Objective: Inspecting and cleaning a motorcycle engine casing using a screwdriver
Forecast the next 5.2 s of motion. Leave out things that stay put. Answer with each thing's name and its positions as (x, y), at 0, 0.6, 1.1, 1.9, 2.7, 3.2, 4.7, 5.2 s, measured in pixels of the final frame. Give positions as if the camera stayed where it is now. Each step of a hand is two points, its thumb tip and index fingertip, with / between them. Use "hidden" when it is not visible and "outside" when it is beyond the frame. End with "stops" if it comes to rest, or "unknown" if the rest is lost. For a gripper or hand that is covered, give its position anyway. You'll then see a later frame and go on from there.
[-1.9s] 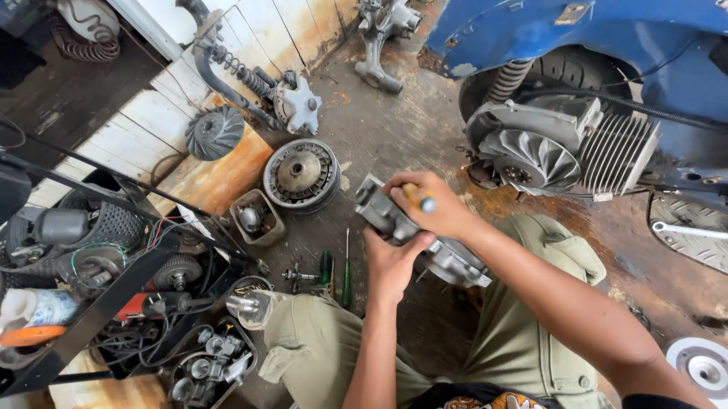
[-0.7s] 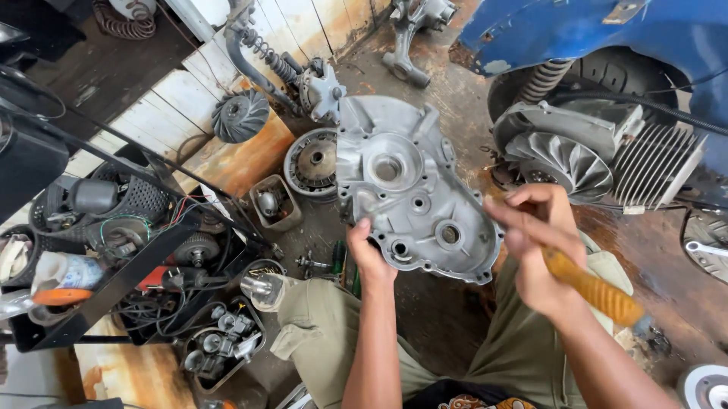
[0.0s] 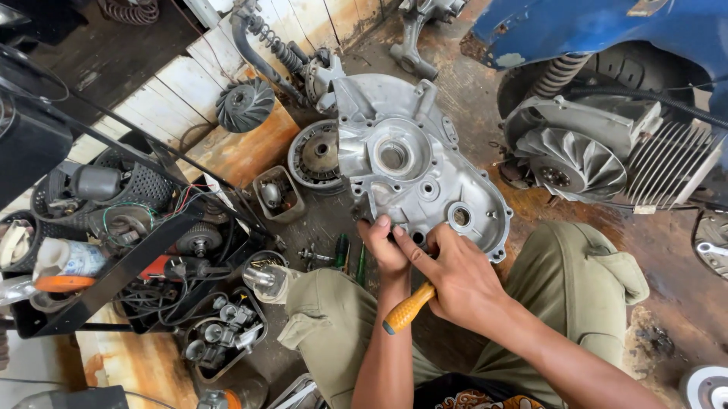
silver aluminium engine casing: (412, 170) (368, 172) (380, 168) (402, 164) (401, 165) (398, 163) (400, 164) (408, 167)
yellow-handled screwdriver: (419, 300) (442, 263) (438, 270) hidden hidden hidden hidden hidden
left hand: (397, 222)/(374, 213) (347, 223)/(333, 210) (349, 239)/(336, 223) (372, 236)/(368, 212) (368, 237)/(368, 210) (368, 237)/(371, 219) (376, 233)/(369, 209) (375, 239)/(368, 213)
right hand: (436, 287)/(398, 234) (448, 280)/(456, 278) (527, 191)/(524, 178) (404, 285)/(394, 232) (426, 303)/(407, 257) (428, 304)/(407, 256) (429, 304)/(410, 260) (430, 303)/(412, 269)

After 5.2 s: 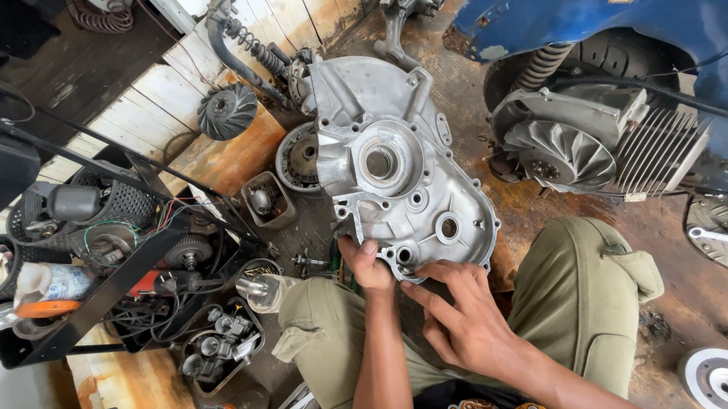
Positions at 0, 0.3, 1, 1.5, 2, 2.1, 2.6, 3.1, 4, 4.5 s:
silver aluminium engine casing: (397, 173) (398, 172) (407, 174) (418, 174) (430, 178) (437, 184) (433, 189) (460, 183) (460, 171) (468, 178)
left hand: (367, 249)/(359, 222) (362, 251)/(360, 220) (415, 280)/(381, 231) (421, 291)/(378, 229) (416, 296)/(371, 237) (413, 298)/(387, 234) (411, 289)/(392, 234) (379, 272)/(356, 210) (421, 218)/(367, 192) (395, 212)/(381, 197)
right hand: (425, 319)/(405, 285) (425, 319)/(407, 293) (448, 285)/(441, 264) (463, 239)/(463, 203) (469, 223)/(472, 196) (447, 229)/(482, 185) (479, 180)/(525, 123) (484, 210)/(541, 145) (465, 208)/(562, 146) (476, 210)/(564, 150)

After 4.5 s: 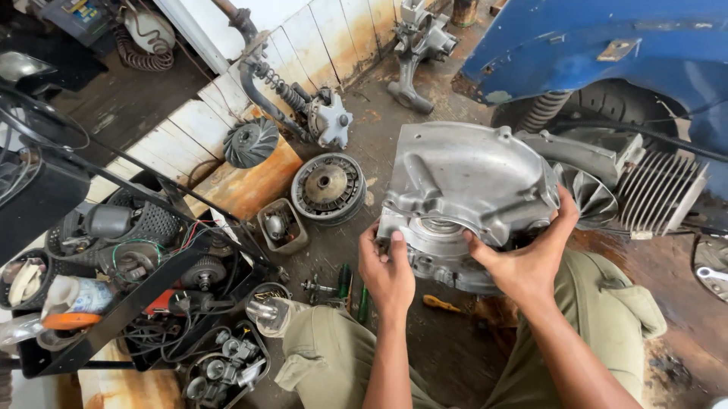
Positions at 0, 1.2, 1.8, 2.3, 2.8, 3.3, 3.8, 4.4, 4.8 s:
silver aluminium engine casing: (466, 207) (459, 229) (454, 237) (452, 238) (456, 234) (460, 225) (453, 232) (443, 232) (428, 230)
left hand: (399, 237)/(387, 222) (408, 249)/(416, 258) (402, 242)/(404, 271) (400, 241)/(398, 271) (399, 244)/(399, 273) (382, 241)/(401, 254) (379, 240)/(398, 257) (422, 241)/(377, 206) (370, 240)/(374, 229)
right hand: (473, 237)/(551, 184) (477, 226)/(486, 173) (475, 234)/(479, 182) (473, 238)/(479, 186) (466, 241)/(487, 179) (466, 250)/(511, 189) (461, 250)/(511, 186) (457, 257)/(510, 195) (448, 255)/(503, 202)

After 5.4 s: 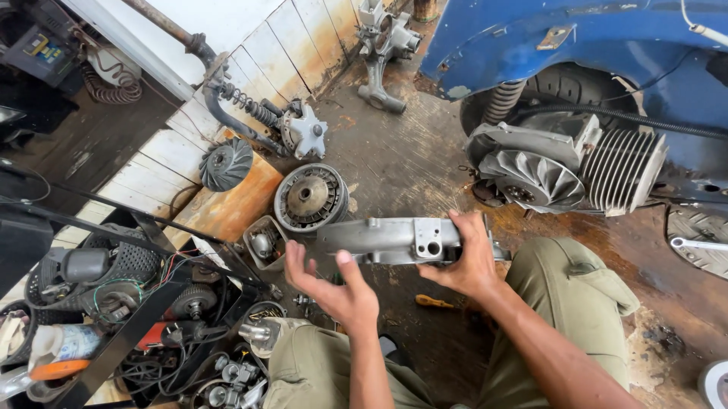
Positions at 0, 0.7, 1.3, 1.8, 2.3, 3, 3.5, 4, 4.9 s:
silver aluminium engine casing: (407, 241) (417, 248) (418, 252) (418, 247) (416, 251) (379, 202) (369, 231) (371, 249) (538, 271)
yellow-handled screwdriver: (438, 302) (438, 302) (438, 302) (438, 302) (438, 302) (438, 302) (438, 302) (438, 302) (619, 266)
left hand: (345, 249)/(293, 245) (378, 233)/(386, 232) (395, 232)/(379, 244) (371, 247)/(371, 265) (365, 245)/(367, 262) (406, 260)/(364, 247) (386, 270)/(364, 267) (368, 276)/(364, 283) (506, 287)/(495, 291)
right hand: (419, 257)/(453, 210) (420, 259)/(437, 222) (415, 261)/(432, 228) (415, 260)/(444, 227) (411, 266)/(435, 226) (396, 205)/(416, 192) (355, 209)/(371, 204) (390, 202)/(393, 206) (595, 272)/(594, 270)

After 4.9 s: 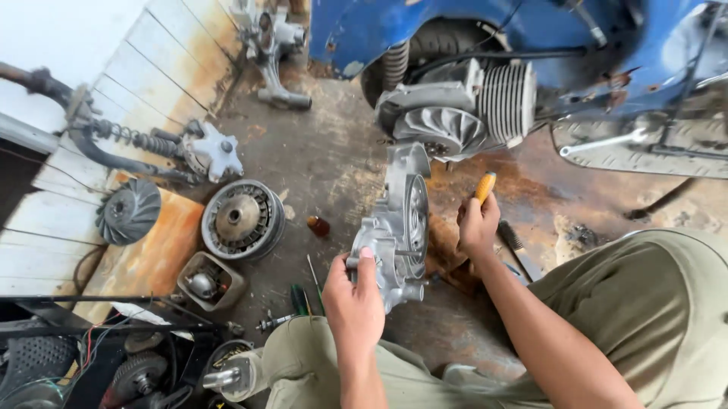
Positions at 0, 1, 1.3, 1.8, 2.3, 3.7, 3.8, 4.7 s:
silver aluminium engine casing: (394, 229) (555, 221) (566, 230) (580, 220) (575, 217) (694, 238) (691, 238) (702, 240)
yellow-handled screwdriver: (482, 193) outside (727, 367) (683, 330) (686, 294) outside outside outside
left hand: (365, 256)/(366, 260) (450, 238)/(454, 241) (441, 240)/(454, 240) (447, 217)/(463, 219) (448, 213)/(464, 216) (563, 230)/(559, 241) (566, 227)/(562, 233) (573, 236)/(569, 243)
right hand: (472, 203)/(470, 201) (675, 322)/(687, 313) (622, 319)/(642, 314) (592, 293)/(613, 288) (594, 268)/(605, 255) (678, 322)/(708, 316) (673, 315)/(708, 314) (664, 301)/(690, 300)

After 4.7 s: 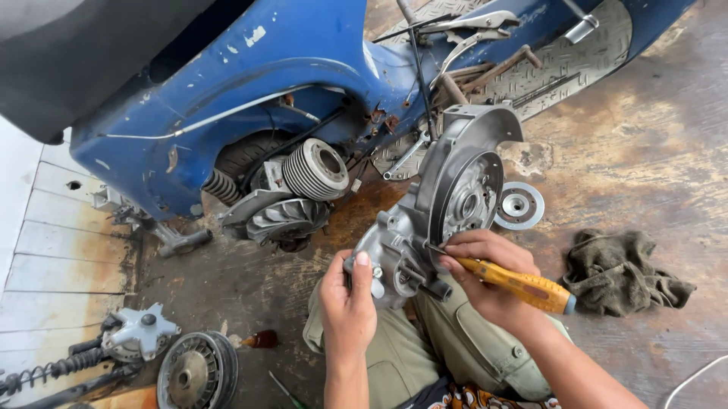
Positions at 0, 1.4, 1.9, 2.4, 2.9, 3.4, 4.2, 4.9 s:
silver aluminium engine casing: (438, 210) (491, 167) (505, 165) (463, 181) (446, 188) (442, 191) stops
yellow-handled screwdriver: (506, 279) (621, 194) (624, 210) (549, 279) (537, 258) (533, 199) (570, 236) (536, 274)
left hand: (364, 259)/(376, 261) (388, 225)/(400, 226) (381, 228)/(397, 226) (363, 234)/(375, 233) (357, 240)/(367, 241) (352, 237)/(365, 243) (346, 235)/(360, 241) (345, 232)/(358, 240)
right hand: (443, 264)/(449, 255) (562, 201)/(555, 205) (557, 215)/(548, 225) (493, 257)/(497, 246) (478, 244)/(490, 244) (489, 236)/(498, 220) (499, 237)/(509, 236) (488, 250)/(480, 251)

